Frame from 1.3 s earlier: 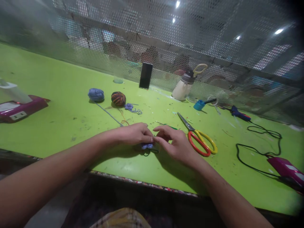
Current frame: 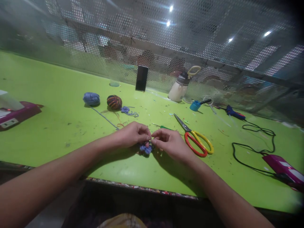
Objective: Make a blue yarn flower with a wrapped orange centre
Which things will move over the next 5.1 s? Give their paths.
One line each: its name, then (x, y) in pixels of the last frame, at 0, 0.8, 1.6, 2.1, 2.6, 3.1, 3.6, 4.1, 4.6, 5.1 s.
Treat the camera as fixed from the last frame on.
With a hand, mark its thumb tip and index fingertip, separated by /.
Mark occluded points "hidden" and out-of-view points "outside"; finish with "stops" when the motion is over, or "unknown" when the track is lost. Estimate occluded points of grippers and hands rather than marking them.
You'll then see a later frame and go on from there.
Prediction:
left hand: (153, 138)/(150, 140) (154, 137)/(148, 132) (149, 142)/(147, 145) (149, 146)/(144, 144) (146, 139)/(144, 143) (140, 143)/(137, 144) (136, 149)/(133, 150) (136, 144)/(136, 146) (139, 142)/(137, 144) (150, 140)/(143, 146)
right hand: (151, 141)/(151, 139) (149, 142)/(150, 145) (152, 140)/(153, 146) (151, 142)/(152, 147) (149, 141)/(151, 146) (152, 143)/(154, 147) (156, 147)/(158, 152) (158, 150)/(157, 155) stops

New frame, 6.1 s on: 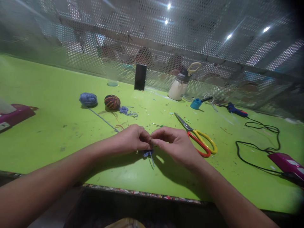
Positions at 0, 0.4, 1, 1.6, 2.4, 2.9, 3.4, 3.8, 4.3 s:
blue yarn flower with orange centre: (148, 153) (150, 149) (147, 149) (150, 144) (150, 146) (151, 143) (151, 140) (151, 135) (152, 135)
left hand: (152, 147)/(150, 150) (152, 146)/(149, 145) (151, 141)/(146, 138) (147, 142)/(147, 142) (150, 138)/(150, 141) (151, 135)/(146, 138) unknown
right hand: (153, 141)/(151, 139) (153, 142)/(153, 147) (152, 144)/(152, 150) (155, 137)/(154, 143) (152, 143)/(150, 142) (162, 142)/(158, 147) (164, 144)/(160, 150) (164, 138)/(156, 135) (155, 133)/(153, 136)

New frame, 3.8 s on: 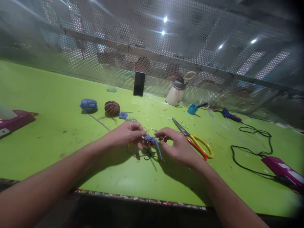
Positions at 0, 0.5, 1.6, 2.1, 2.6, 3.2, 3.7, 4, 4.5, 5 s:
blue yarn flower with orange centre: (150, 140) (151, 140) (152, 143) (150, 142) (154, 135) (152, 133) (155, 135) (162, 129) (156, 132) (153, 131)
left hand: (149, 133)/(145, 137) (148, 135)/(147, 138) (154, 140)/(154, 139) (153, 138)/(154, 137) (150, 122)/(149, 129) (153, 135)/(153, 138) (157, 139)/(155, 140) (148, 142)/(143, 143) (153, 139)/(160, 128) (157, 143)/(158, 131)
right hand: (162, 143)/(155, 140) (153, 139)/(152, 141) (155, 133)/(154, 143) (150, 144)/(151, 143) (157, 138)/(154, 136) (158, 132)/(156, 132) (158, 136)/(157, 129) (164, 131)/(163, 125) (159, 134)/(159, 126) (157, 136)/(157, 130)

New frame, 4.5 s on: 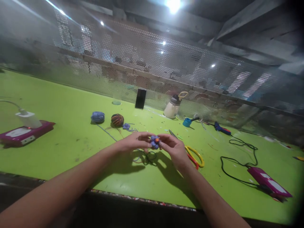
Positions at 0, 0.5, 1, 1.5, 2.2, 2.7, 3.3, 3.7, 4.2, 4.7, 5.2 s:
blue yarn flower with orange centre: (155, 142) (153, 141) (149, 143) (148, 144) (148, 146) (150, 145) (150, 147) (150, 149) (151, 150) (153, 147) (151, 144)
left hand: (153, 147)/(158, 138) (156, 151)/(157, 141) (154, 150)/(155, 140) (154, 152)/(156, 141) (152, 154)/(154, 141) (153, 154)/(154, 143) (152, 145)/(149, 145) (151, 140)/(153, 141) (152, 152)/(152, 151) (153, 151)/(151, 148) (152, 150)/(153, 140)
right hand: (158, 143)/(158, 137) (156, 145)/(156, 140) (155, 145)/(153, 142) (153, 149)/(154, 153) (154, 153)/(151, 148) (151, 149)/(150, 148) (152, 148)/(151, 147) (152, 149)/(153, 151) (153, 149)/(153, 151) (154, 145)/(155, 147) (153, 146)/(154, 146)

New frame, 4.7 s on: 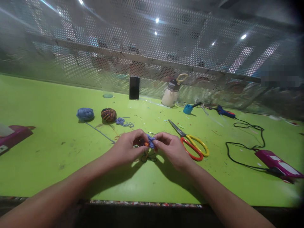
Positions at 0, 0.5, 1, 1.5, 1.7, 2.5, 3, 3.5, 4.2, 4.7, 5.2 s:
blue yarn flower with orange centre: (150, 142) (147, 140) (147, 142) (147, 142) (147, 143) (147, 143) (145, 140) (148, 140) (147, 140) (146, 135) (146, 137)
left hand: (150, 147)/(148, 144) (150, 146)/(150, 134) (150, 147)/(153, 138) (150, 147)/(152, 137) (149, 147)/(152, 137) (149, 147)/(149, 136) (144, 143)/(146, 134) (146, 140)/(147, 134) stops
right hand: (151, 141)/(153, 143) (150, 142)/(151, 142) (147, 142)/(150, 145) (150, 145)/(146, 142) (150, 145)/(147, 145) (149, 145)/(148, 145) (149, 143)/(148, 138) (150, 141)/(149, 136) (151, 143)/(150, 135) (151, 143)/(151, 140) (148, 146)/(149, 144)

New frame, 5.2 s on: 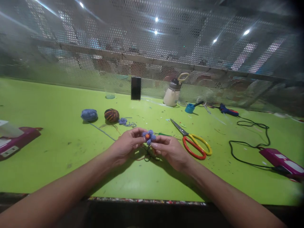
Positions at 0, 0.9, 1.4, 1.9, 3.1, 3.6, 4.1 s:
blue yarn flower with orange centre: (149, 137) (149, 139) (149, 140) (148, 143) (148, 136) stops
left hand: (150, 140)/(149, 134) (150, 142)/(148, 136) (149, 143)/(148, 137) (148, 146)/(148, 139) (153, 139)/(150, 134) (149, 140)/(150, 139) (149, 137)/(149, 138)
right hand: (151, 145)/(151, 144) (154, 144)/(156, 144) (153, 145)/(154, 144) (152, 147)/(152, 147) (151, 143)/(154, 141) (155, 144)/(157, 143) (158, 142)/(157, 140)

